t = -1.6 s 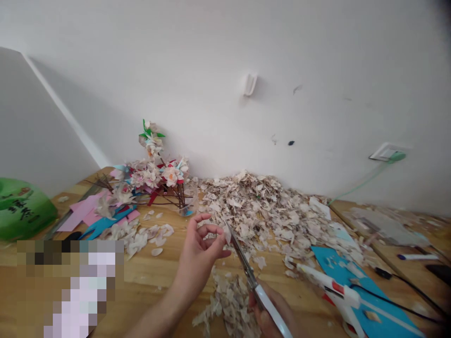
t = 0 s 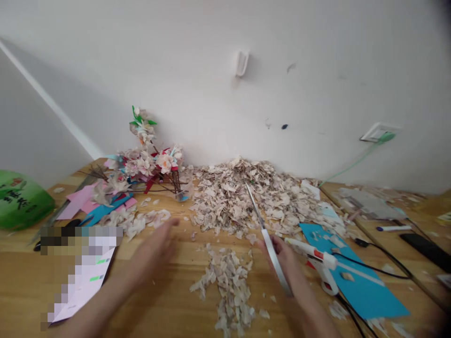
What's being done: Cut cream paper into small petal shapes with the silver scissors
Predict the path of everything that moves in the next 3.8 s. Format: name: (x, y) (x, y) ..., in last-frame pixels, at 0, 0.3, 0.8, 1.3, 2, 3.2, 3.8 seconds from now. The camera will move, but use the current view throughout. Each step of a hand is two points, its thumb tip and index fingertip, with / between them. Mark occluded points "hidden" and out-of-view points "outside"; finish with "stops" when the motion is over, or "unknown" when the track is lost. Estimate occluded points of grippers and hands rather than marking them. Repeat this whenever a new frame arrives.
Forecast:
silver scissors: (265, 233) (267, 229) (259, 229) (261, 229) (266, 232) hidden (250, 234)
small heap of cream paper scraps: (228, 284) (252, 298) (250, 299) (250, 299) (248, 292) (239, 286) (239, 286)
left hand: (174, 244)/(182, 225) (241, 322)/(247, 273) (242, 263)/(241, 237) (215, 252)/(226, 233) (239, 268)/(238, 246) (228, 245)/(225, 245) (238, 251)/(236, 246)
right hand: (255, 240)/(264, 247) (260, 238)/(266, 241) (259, 240)/(258, 238) (261, 241)/(264, 242) (267, 243)/(267, 244) unknown

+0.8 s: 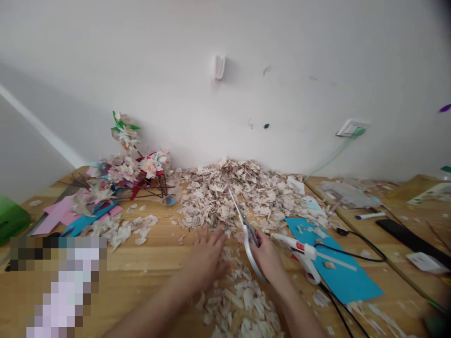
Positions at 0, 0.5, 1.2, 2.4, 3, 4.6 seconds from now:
silver scissors: (246, 228) (248, 228) (253, 230) hidden (237, 234) hidden
small heap of cream paper scraps: (238, 302) (238, 302) (234, 292) (222, 286) stops
left hand: (230, 264)/(229, 238) (203, 255)/(214, 235) (226, 268)/(226, 247) (216, 246)/(213, 247) (224, 251)/(222, 247) (217, 244)/(206, 231)
right hand: (246, 239)/(245, 237) (248, 240)/(251, 240) (253, 241)/(254, 243) unknown

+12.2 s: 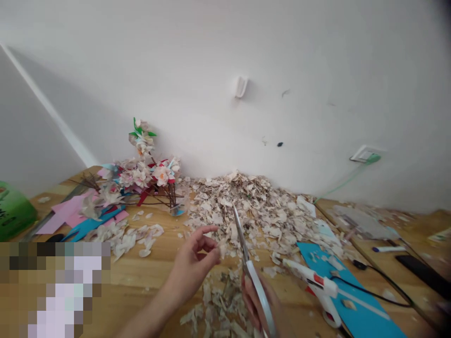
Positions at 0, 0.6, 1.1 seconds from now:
silver scissors: (247, 261) (260, 260) (264, 259)
cream paper strip: (221, 252) (239, 278) (238, 277)
left hand: (222, 247)/(218, 229) (237, 271)/(229, 251) (240, 274)/(225, 253)
right hand: (242, 276)/(240, 284) (238, 276)/(247, 269) (242, 272)/(251, 268)

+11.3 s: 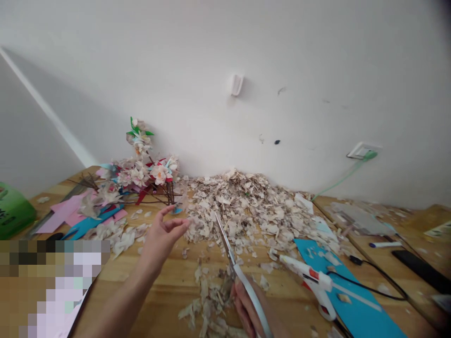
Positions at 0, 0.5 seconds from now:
left hand: (191, 220)/(176, 207) (147, 230)/(145, 213)

